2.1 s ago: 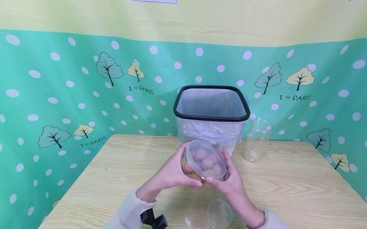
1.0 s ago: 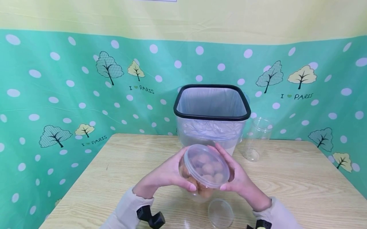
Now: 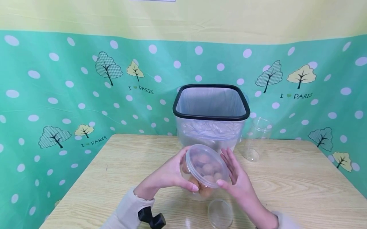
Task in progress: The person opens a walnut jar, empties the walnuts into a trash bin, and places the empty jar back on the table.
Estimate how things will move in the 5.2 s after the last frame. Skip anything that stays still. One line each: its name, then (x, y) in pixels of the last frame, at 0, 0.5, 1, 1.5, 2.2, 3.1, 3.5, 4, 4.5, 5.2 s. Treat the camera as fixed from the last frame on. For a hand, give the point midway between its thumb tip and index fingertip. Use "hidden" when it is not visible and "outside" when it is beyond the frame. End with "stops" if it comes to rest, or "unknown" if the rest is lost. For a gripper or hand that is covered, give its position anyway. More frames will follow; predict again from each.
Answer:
large translucent round jar lid: (208, 166) (207, 163) (207, 163) (208, 164) (208, 164) (207, 161) (207, 161) (208, 162) (210, 161) (223, 157)
right hand: (220, 162) (216, 170) (213, 167) (214, 168) (214, 168) (217, 168) (214, 165) (216, 165) (218, 164) (234, 162)

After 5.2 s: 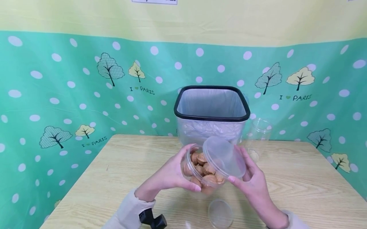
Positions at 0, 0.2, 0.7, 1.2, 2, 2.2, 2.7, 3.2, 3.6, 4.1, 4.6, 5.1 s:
clear plastic walnut jar: (202, 169) (202, 168) (200, 166) (200, 166) (200, 166) (200, 166) (200, 165) (200, 163) (198, 158) (200, 151) (205, 123) (197, 94)
large translucent round jar lid: (224, 157) (235, 159) (249, 165) (250, 170) (247, 182) (247, 182) (244, 183) stops
right hand: (234, 162) (245, 165) (260, 170) (260, 173) (256, 181) (256, 181) (252, 183) (252, 177) (253, 147) (256, 102) (240, 91) unknown

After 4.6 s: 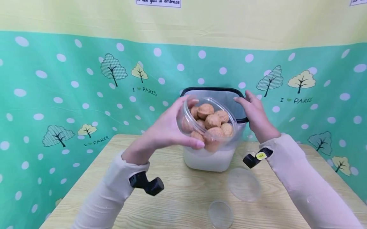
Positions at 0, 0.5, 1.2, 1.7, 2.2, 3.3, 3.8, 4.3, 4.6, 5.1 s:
clear plastic walnut jar: (208, 123) (199, 95) (194, 88) (197, 90) (197, 87) (202, 76) (195, 71) (191, 76) (193, 79) (193, 81)
left hand: (197, 119) (191, 88) (188, 83) (192, 88) (193, 85) (198, 73) (190, 68) (190, 73) (191, 76) (191, 77)

